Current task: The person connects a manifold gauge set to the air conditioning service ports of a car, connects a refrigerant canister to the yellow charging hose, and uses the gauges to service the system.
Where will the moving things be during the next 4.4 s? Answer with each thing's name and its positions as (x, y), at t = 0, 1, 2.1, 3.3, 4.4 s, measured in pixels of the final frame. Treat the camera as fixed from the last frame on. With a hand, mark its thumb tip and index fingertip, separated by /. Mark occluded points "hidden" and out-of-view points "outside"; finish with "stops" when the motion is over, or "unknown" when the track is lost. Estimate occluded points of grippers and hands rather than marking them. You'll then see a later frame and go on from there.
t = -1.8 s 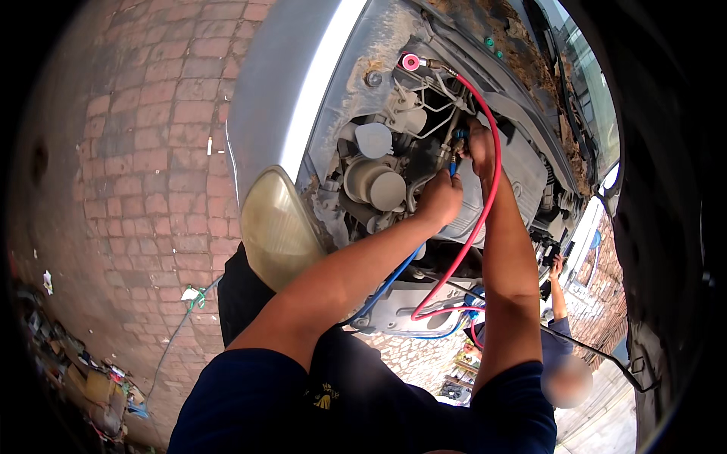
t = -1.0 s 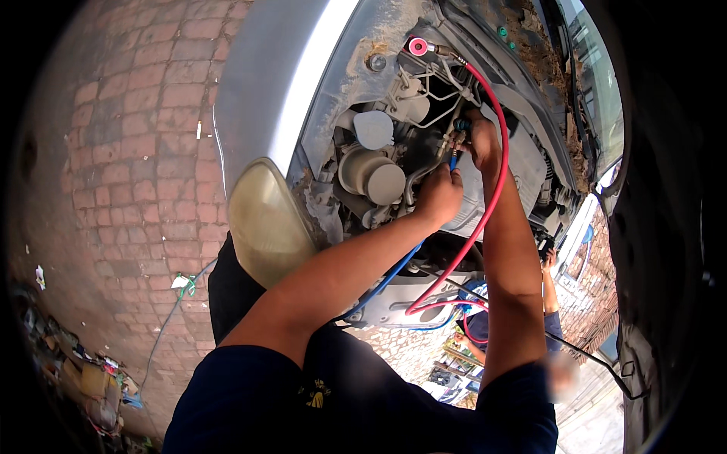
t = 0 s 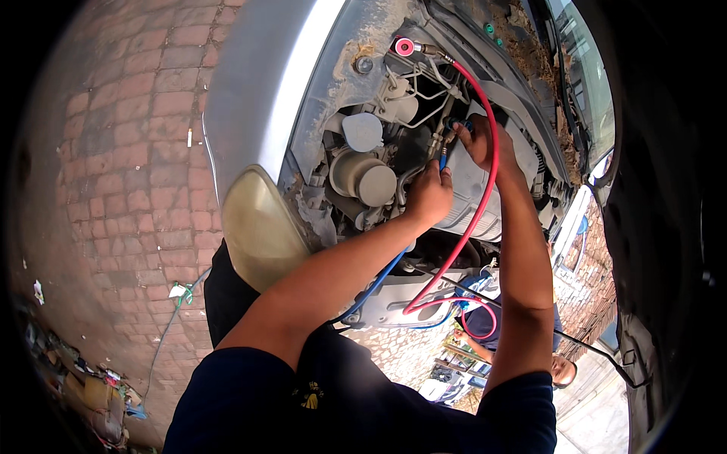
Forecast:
blue manifold gauge set: (477, 288) (477, 288) (461, 320) (430, 328) (448, 316)
blue hose with quick coupler: (443, 161) (370, 209) (449, 311) stops
red hose with quick coupler: (479, 211) (479, 211) (479, 211) (457, 272) (425, 261)
left hand: (446, 169)/(440, 169) (440, 110)/(438, 95) (414, 242)/(416, 220) (465, 288)/(464, 279) (415, 284)/(411, 265)
right hand: (457, 122)/(474, 130) (409, 346)/(414, 340) (431, 326)/(449, 323) (395, 332)/(428, 322) (440, 312)/(449, 303)

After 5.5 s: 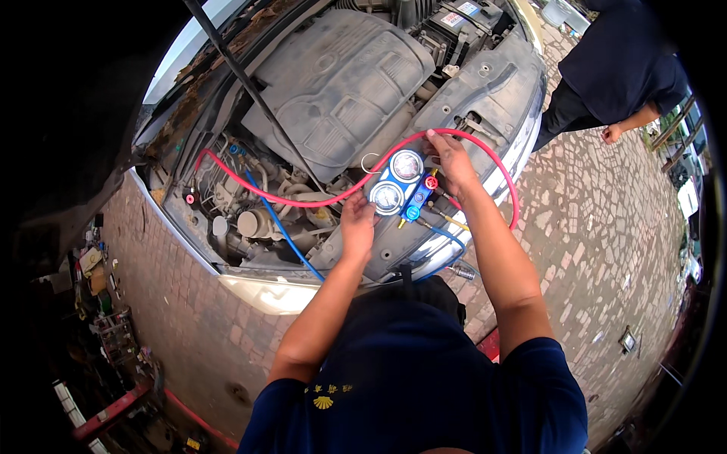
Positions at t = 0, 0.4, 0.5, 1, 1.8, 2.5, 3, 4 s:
left hand: (372, 203)/(362, 192) (372, 211)/(368, 200) (368, 209)/(365, 197) (355, 245)/(354, 233) unknown
right hand: (429, 134)/(424, 139) (421, 227)/(442, 184) (416, 227)/(439, 187) (435, 196)/(445, 190) (431, 210)/(442, 202) (427, 213)/(438, 203) (421, 214)/(430, 209) (376, 242)/(381, 236)

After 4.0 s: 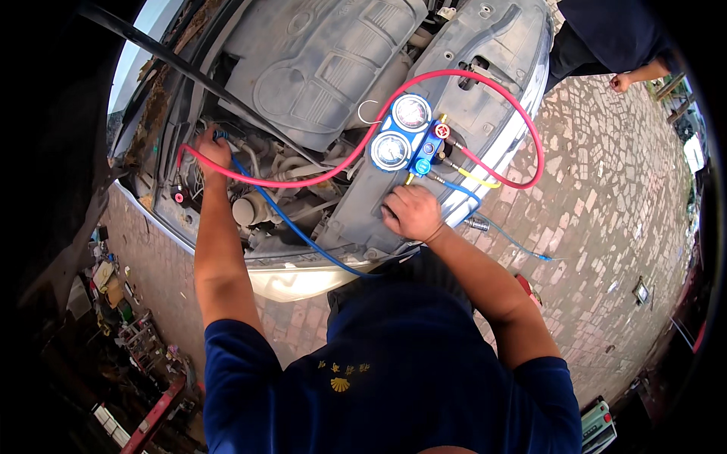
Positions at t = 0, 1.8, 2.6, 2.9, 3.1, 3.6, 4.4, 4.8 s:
blue hose with quick coupler: (276, 210) (274, 210) (273, 211) (272, 210) (270, 211) (262, 209) (261, 210) (262, 216)

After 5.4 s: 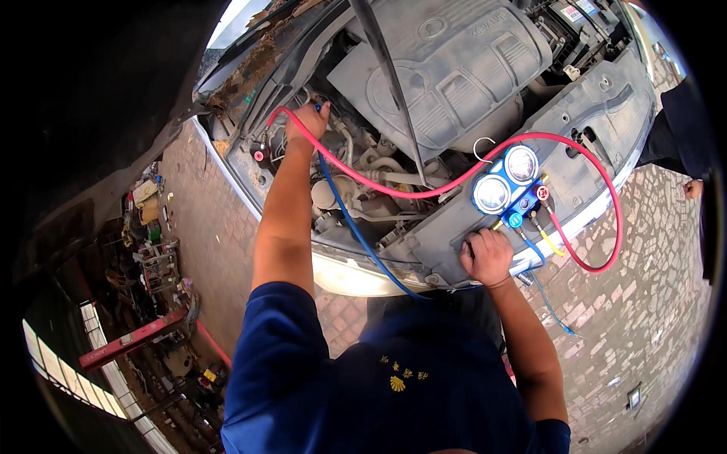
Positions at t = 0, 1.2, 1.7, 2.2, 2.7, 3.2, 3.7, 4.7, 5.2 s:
blue hose with quick coupler: (341, 204) (421, 308) stops
yellow charging hose: (554, 245) (554, 245) (554, 245) (554, 245) (554, 245) (554, 245) (554, 245) (579, 268) (560, 367)
black refrigerant canister: (525, 278) (525, 278) (525, 278) (525, 278) (525, 278) (525, 278) (525, 278) (525, 278) (574, 348)
can tap valve with red knob: hidden hidden (510, 268) (510, 268) (510, 268) (510, 268) (510, 268) (510, 268) (584, 341)
left hand: (328, 104)/(311, 115) (351, 242)/(351, 243) (356, 249)/(355, 249) (446, 315)/(452, 305) (462, 346)/(469, 330) (446, 347)/(450, 330) (458, 345)/(463, 329) (492, 358)/(499, 339) (562, 373)/(559, 365)
right hand: (465, 247)/(471, 241) (469, 245)/(478, 239) (508, 354)/(511, 357) (532, 327)/(532, 327) (551, 344)/(546, 345) (558, 249)/(548, 243) (599, 262)/(589, 254) (555, 258)/(559, 252) (528, 341)/(523, 333)

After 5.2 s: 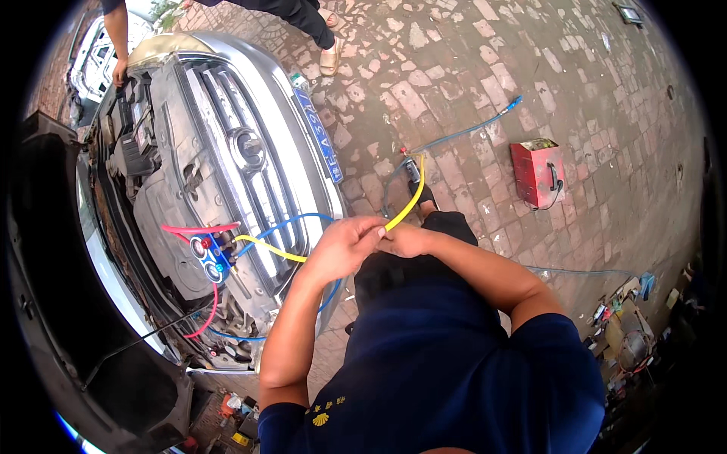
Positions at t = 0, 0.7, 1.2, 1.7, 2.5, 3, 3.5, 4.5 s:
yellow charging hose: (394, 222) (416, 203) (449, 213) (446, 244) (365, 297) (308, 369) (328, 361) (330, 359)
black refrigerant canister: (412, 171) (407, 149) (439, 154) (390, 117) (351, 277) (277, 298) (262, 340) (269, 349)
can tap valve with red knob: (406, 154) (397, 127) (441, 141) (392, 87) (332, 243) (237, 249) (245, 339) (256, 347)
left hand: (381, 234)/(384, 228) (382, 275)/(384, 256) (387, 257)/(387, 242) (384, 245)/(374, 226) (343, 364)/(361, 347) (286, 388)/(291, 351) (245, 343)/(255, 325) (254, 349)/(263, 332)
right hand: (378, 238)/(370, 241) (420, 82)/(411, 84) (466, 136)/(461, 139) (441, 142)/(429, 139) (334, 257)/(332, 255) (284, 297)/(281, 264) (288, 338)/(269, 303) (276, 336)/(281, 311)

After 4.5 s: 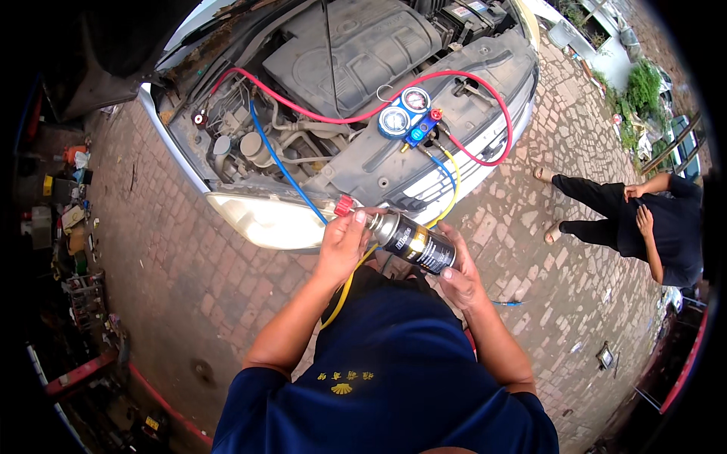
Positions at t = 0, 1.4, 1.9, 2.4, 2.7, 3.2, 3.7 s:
yellow charging hose: (342, 297) (457, 257) (422, 256) (417, 278) (458, 193) (380, 257) (367, 241)
black refrigerant canister: (417, 244) (496, 194) (525, 81) (504, 67) stops
can tap valve with red knob: (352, 210) (417, 187) (371, 204) (373, 237) (434, 206) (410, 244) (392, 160)
left hand: (364, 212)/(385, 215) (427, 180)/(435, 184) (381, 200)/(389, 205) (393, 243)/(392, 230) (441, 223)/(445, 209) (420, 259)/(429, 263) (373, 249)/(370, 246)
right hand: (453, 251)/(427, 231) (513, 220)/(479, 195) (512, 95)/(517, 84) (524, 85)/(535, 77) (471, 201)/(459, 176) (421, 252)/(415, 246) (386, 156)/(388, 167)

